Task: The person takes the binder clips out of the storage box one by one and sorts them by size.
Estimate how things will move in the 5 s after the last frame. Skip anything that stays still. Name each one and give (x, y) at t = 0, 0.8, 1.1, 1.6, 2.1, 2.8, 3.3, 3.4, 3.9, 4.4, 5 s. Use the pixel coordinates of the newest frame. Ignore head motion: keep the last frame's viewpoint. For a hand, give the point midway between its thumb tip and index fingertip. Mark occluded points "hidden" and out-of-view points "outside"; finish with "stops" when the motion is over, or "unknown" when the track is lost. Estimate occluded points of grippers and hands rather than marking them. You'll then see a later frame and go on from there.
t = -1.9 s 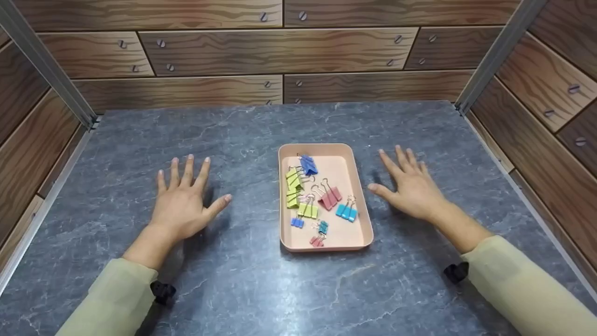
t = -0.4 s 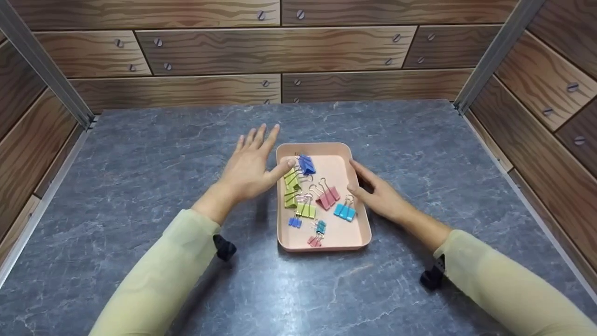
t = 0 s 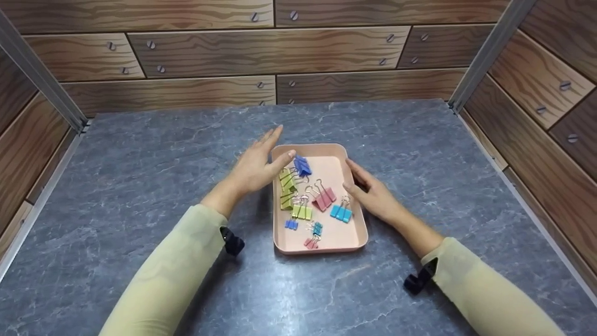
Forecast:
large blue binder clip: (302, 166) (302, 166) (302, 166) (304, 167) (303, 165) (284, 143) (260, 144) (257, 146) (252, 157) (252, 163) (251, 166)
left hand: (297, 144) (305, 149) (309, 154) (309, 162) (309, 161) (288, 135) (266, 132) (264, 134) (262, 143) (261, 149) (261, 152)

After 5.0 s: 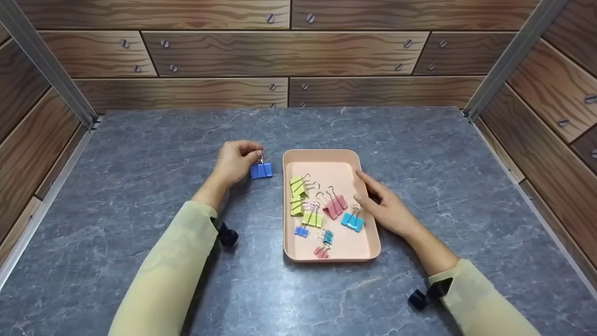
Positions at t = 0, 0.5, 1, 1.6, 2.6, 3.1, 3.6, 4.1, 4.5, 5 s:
left hand: (271, 156) (271, 157) (269, 152) (283, 142) (327, 177) (337, 188) (339, 194) stops

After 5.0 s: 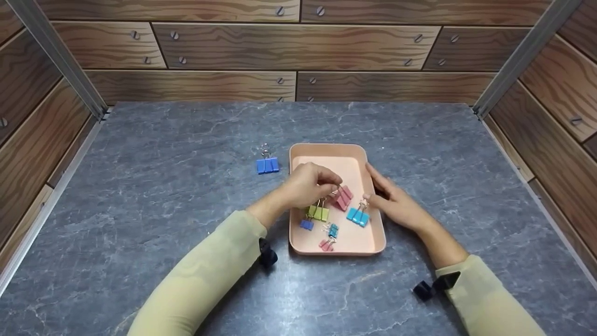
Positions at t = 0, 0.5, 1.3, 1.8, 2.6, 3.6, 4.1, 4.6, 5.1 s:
large pink binder clip: (342, 198) (341, 194) (316, 162) (268, 143) (237, 145) (237, 159) (239, 163) stops
left hand: (346, 190) (348, 189) (323, 152) (278, 128) (250, 130) (247, 145) (248, 149) stops

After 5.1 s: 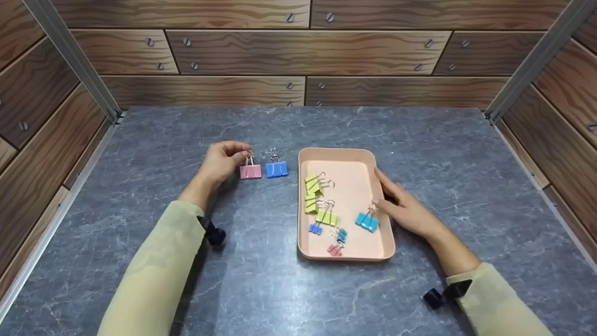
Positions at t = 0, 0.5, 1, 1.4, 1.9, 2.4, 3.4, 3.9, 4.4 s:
left hand: (259, 157) (259, 157) (251, 148) (262, 135) (297, 140) (326, 156) (333, 174) (334, 181) (334, 182)

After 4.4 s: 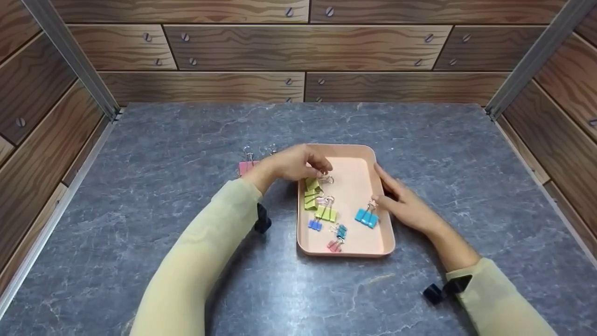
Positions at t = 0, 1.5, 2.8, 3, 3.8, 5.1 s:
large yellow-green binder clip: (312, 183) (317, 176) (260, 131) (245, 130) (222, 150) (223, 168)
left hand: (334, 178) (332, 168) (272, 120) (256, 119) (233, 140) (233, 159)

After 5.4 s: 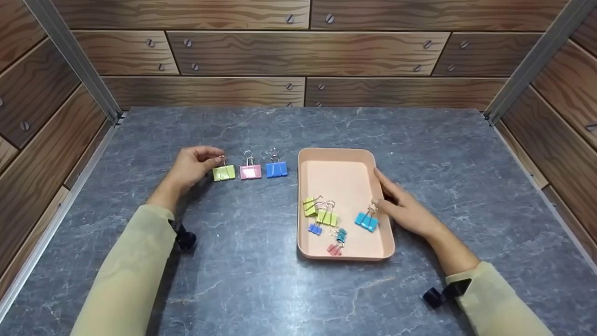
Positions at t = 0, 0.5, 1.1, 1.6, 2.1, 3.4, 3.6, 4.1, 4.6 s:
left hand: (234, 163) (232, 160) (238, 142) (274, 153) (305, 171) (330, 201) stops

